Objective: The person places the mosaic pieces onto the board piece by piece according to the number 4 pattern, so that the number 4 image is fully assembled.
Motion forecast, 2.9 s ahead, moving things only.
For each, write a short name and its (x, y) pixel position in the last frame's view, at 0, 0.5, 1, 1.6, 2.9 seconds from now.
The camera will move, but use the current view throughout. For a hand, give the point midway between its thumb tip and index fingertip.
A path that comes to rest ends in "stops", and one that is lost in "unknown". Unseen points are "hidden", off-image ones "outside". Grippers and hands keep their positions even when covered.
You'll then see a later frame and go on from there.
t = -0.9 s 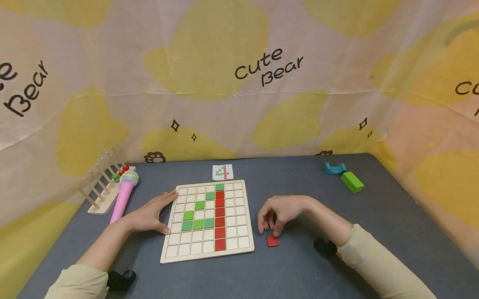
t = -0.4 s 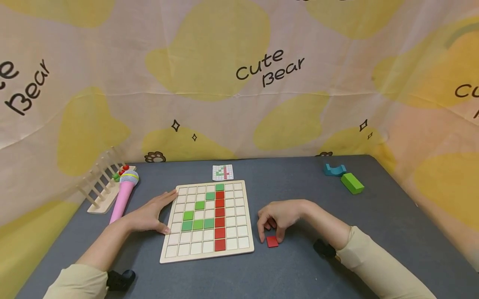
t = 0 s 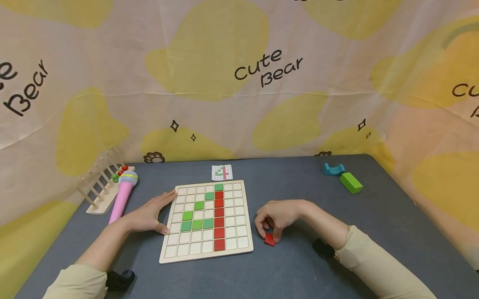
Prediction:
red square mosaic tile: (269, 240) (267, 234) (255, 229) (231, 217) (230, 222)
right hand: (268, 241) (265, 233) (248, 227) (228, 214) (225, 221)

